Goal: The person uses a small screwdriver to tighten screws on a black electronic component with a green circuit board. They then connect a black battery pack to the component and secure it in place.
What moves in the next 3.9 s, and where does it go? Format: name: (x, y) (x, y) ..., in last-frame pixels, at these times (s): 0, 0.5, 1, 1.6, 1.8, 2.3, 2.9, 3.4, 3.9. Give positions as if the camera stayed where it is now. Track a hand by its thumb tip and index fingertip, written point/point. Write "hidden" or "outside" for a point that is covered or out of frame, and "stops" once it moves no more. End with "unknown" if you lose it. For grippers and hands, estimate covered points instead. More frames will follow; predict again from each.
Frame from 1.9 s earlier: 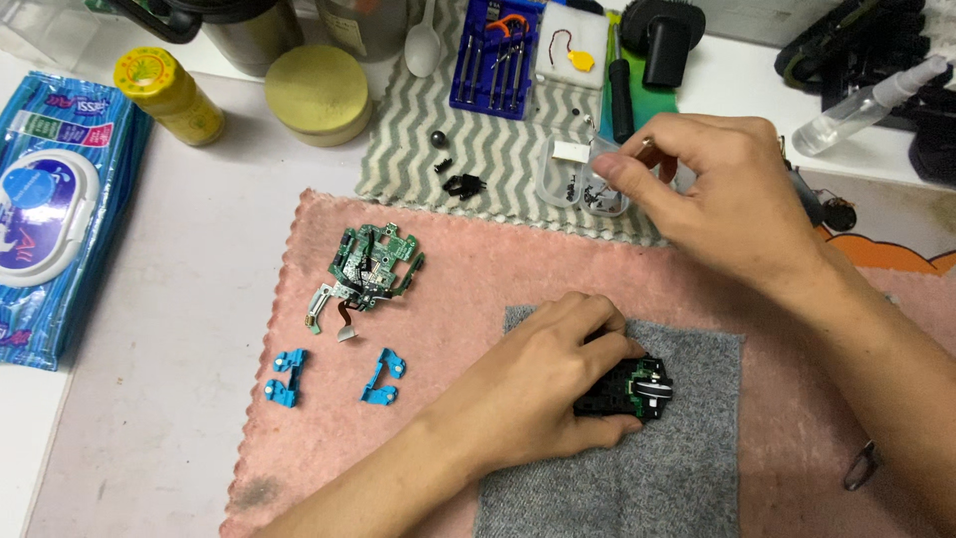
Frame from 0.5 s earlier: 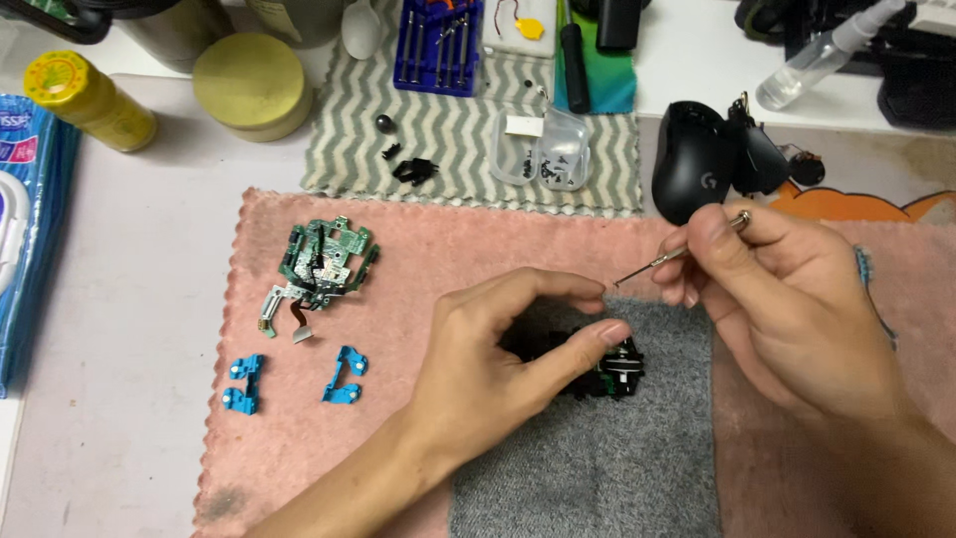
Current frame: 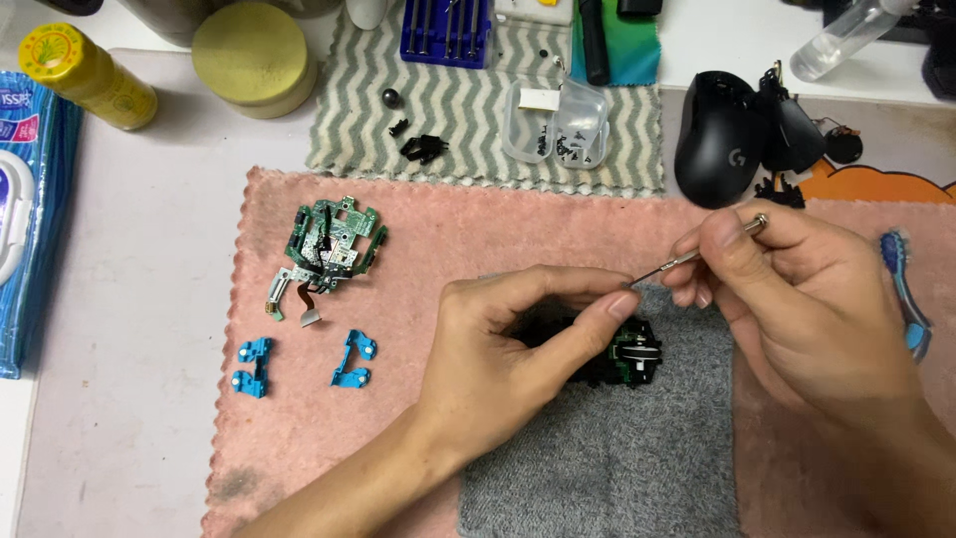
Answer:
small silver screwdriver: (695, 254) (738, 285) (736, 314) (734, 325) (745, 333) (771, 333) (744, 338) (735, 339) (735, 337)
tiny black screw: (629, 285) (641, 301) (637, 308) hidden hidden hidden hidden hidden hidden
left hand: (626, 310)/(627, 287) (630, 324)/(633, 307) (629, 328)/(632, 311) (629, 333)/(635, 321) (639, 341)/(639, 312) (643, 396)/(634, 302) (643, 379)/(631, 309) (649, 370)/(634, 306) (651, 370)/(632, 306)
right hand: (712, 227)/(677, 251) (734, 270)/(727, 291) (718, 308)/(715, 303) (700, 338)/(695, 308) (703, 346)/(698, 311) (727, 326)/(712, 321) (697, 334)/(693, 328) (692, 341)/(685, 330) (689, 336)/(688, 328)

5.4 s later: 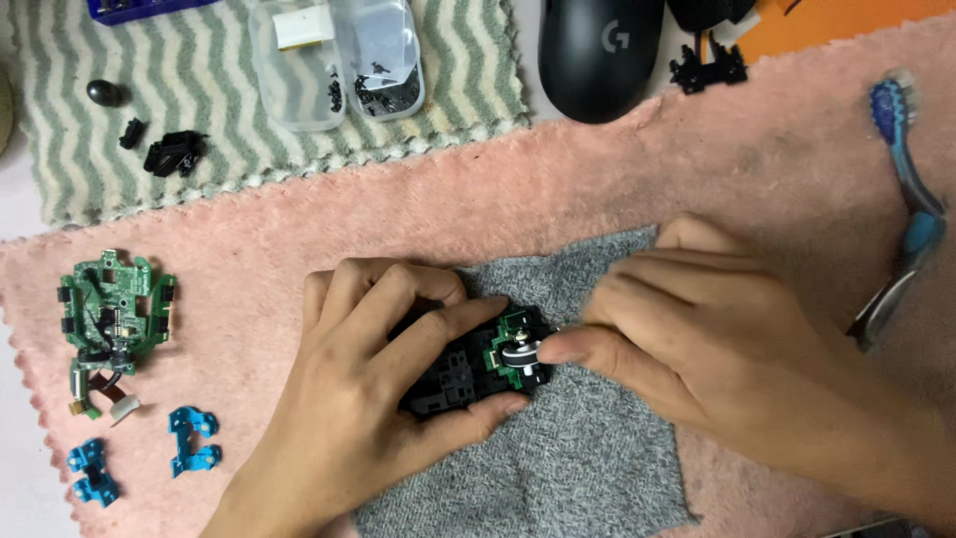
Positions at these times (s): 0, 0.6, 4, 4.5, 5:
black mouse base with scroll wheel: (471, 363) (471, 365) (452, 373) stops
black holder with narrow green boards and cable: (109, 314) (109, 314) (109, 314) (59, 362) (272, 452)
left hand: (526, 403)/(501, 304) (523, 412)/(501, 308) (51, 420)/outside outside outside
right hand: (553, 363)/(627, 359) (538, 356)/(648, 379) unknown

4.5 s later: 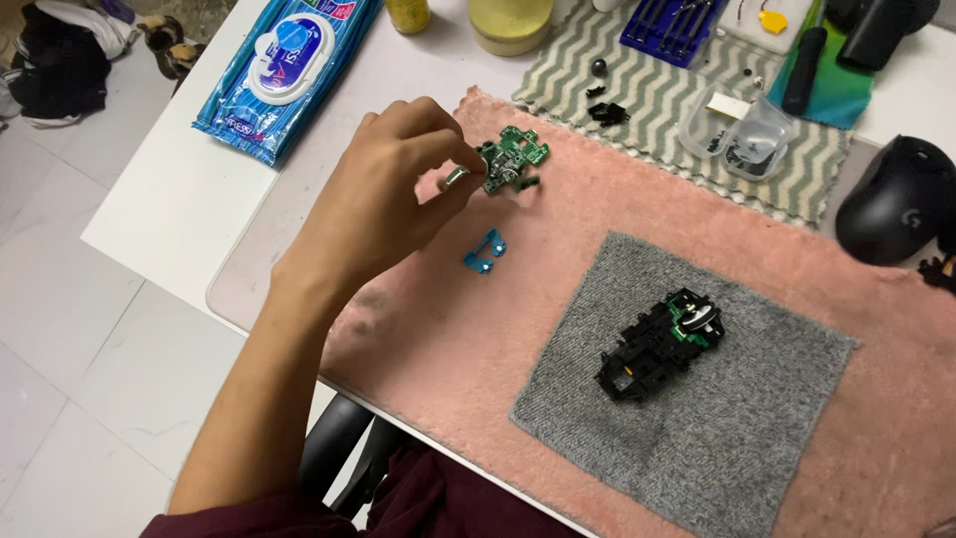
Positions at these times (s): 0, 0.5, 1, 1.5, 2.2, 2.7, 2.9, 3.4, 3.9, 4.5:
black holder with narrow green boards and cable: (500, 172) (635, 280) (677, 329) (667, 339) (662, 343) (654, 347) stops
left hand: (481, 178)/(481, 177) (629, 268)/(631, 264) (677, 339)/(669, 331) (638, 367)/(645, 364) (624, 359)/(646, 361) (628, 359)/(625, 362) (631, 353)/(628, 360) (635, 350)/(631, 354) (648, 367)/(628, 357) (656, 382)/(629, 365)

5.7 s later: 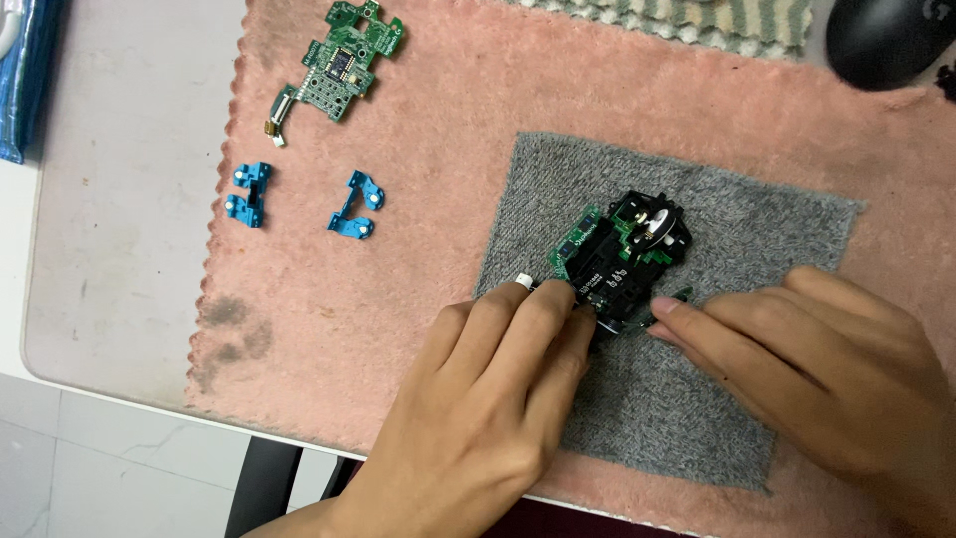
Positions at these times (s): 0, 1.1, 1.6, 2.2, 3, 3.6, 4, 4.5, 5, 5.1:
left hand: (576, 360)/(584, 303) (574, 345)/(584, 308) (583, 346)/(575, 312) (585, 356)/(584, 311) (594, 353)/(593, 312) (580, 353)/(590, 314) (582, 355)/(585, 314) (584, 307)/(591, 241) (548, 264)/(577, 219) (554, 260)/(575, 212)
right hand: (676, 344)/(659, 303) (673, 340)/(664, 309) (676, 360)/(654, 316) (718, 344)/(660, 314) (701, 335)/(661, 313) (684, 353)/(649, 318) (693, 354)/(644, 318) (669, 347)/(647, 318) stops

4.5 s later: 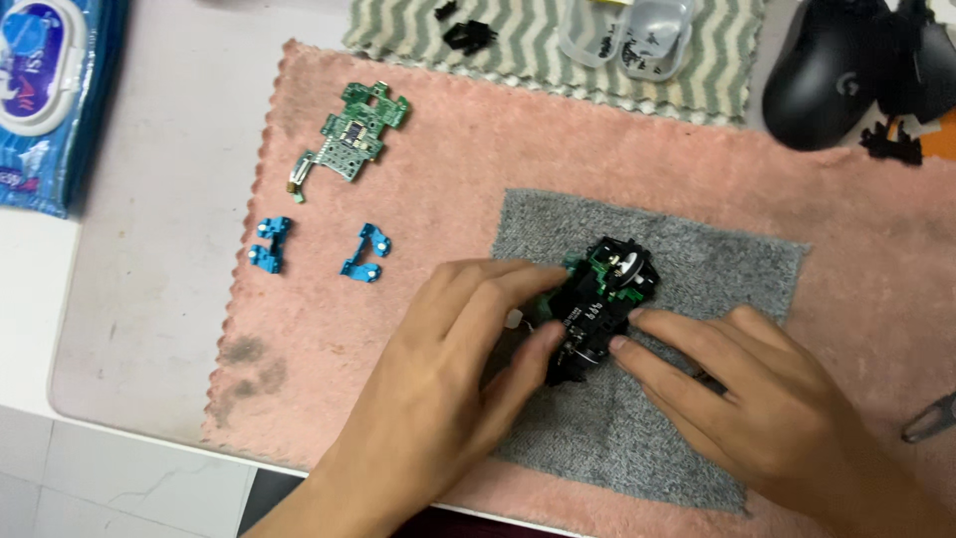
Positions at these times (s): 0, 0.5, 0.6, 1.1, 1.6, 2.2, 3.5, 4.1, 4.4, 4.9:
left hand: (560, 336)/(564, 280) (530, 300)/(554, 261) (535, 297)/(552, 255) (537, 290)/(559, 244) (542, 295)/(558, 260) (543, 285)/(559, 287) (560, 295)/(562, 312) (558, 309)/(561, 316) (550, 310)/(561, 320) (559, 307)/(558, 325)
right hand: (642, 372)/(620, 347) (643, 372)/(624, 344) (647, 376)/(625, 345) (656, 388)/(621, 349) (653, 384)/(622, 349) (662, 371)/(622, 358) (661, 370)/(623, 346) (636, 381)/(627, 351) (622, 385)/(620, 331) (633, 379)/(612, 330)

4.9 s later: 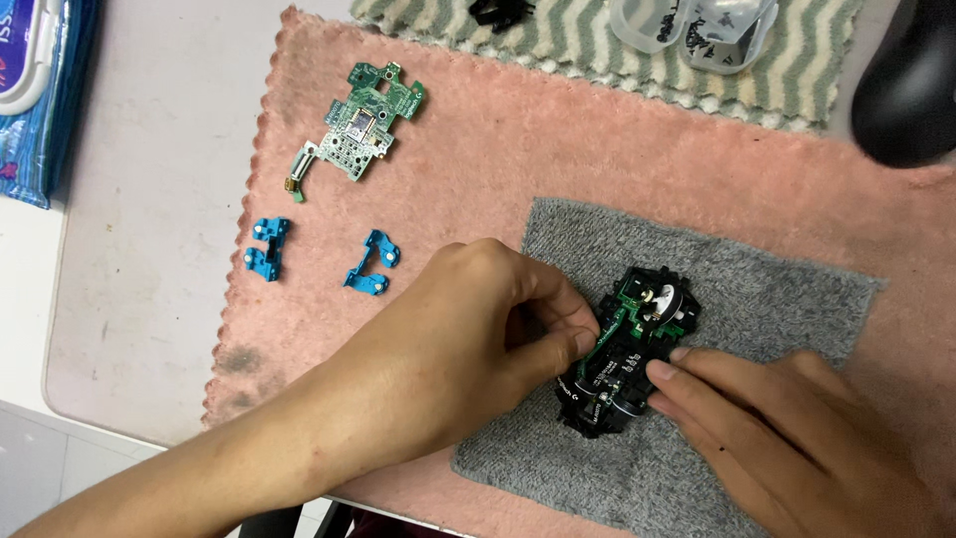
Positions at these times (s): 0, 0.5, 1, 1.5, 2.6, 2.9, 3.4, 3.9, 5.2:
black mouse base with scroll wheel: (627, 351) (627, 351) (627, 351) (633, 356) (683, 375) (668, 366) (679, 358) (677, 359) (669, 354)
black holder with narrow green boards and cable: (615, 366) (613, 367) (615, 366) (627, 372) (681, 387) (665, 382) (677, 387) (677, 384) (664, 380)
left hand: (590, 340)/(587, 359) (572, 343)/(588, 347) (577, 347)/(590, 355) (602, 366)/(608, 337) (630, 398)/(642, 323) (602, 375)/(623, 326) (674, 426)/(691, 358) (674, 443)/(672, 390) (676, 432)/(661, 392)
right hand: (666, 416)/(648, 367) (671, 428)/(649, 365) (661, 414)/(655, 366) (658, 409)/(662, 380) (720, 394)/(715, 362) (721, 381)/(718, 357) (730, 388)/(681, 345) (720, 388)/(679, 358) (704, 433)/(670, 388)

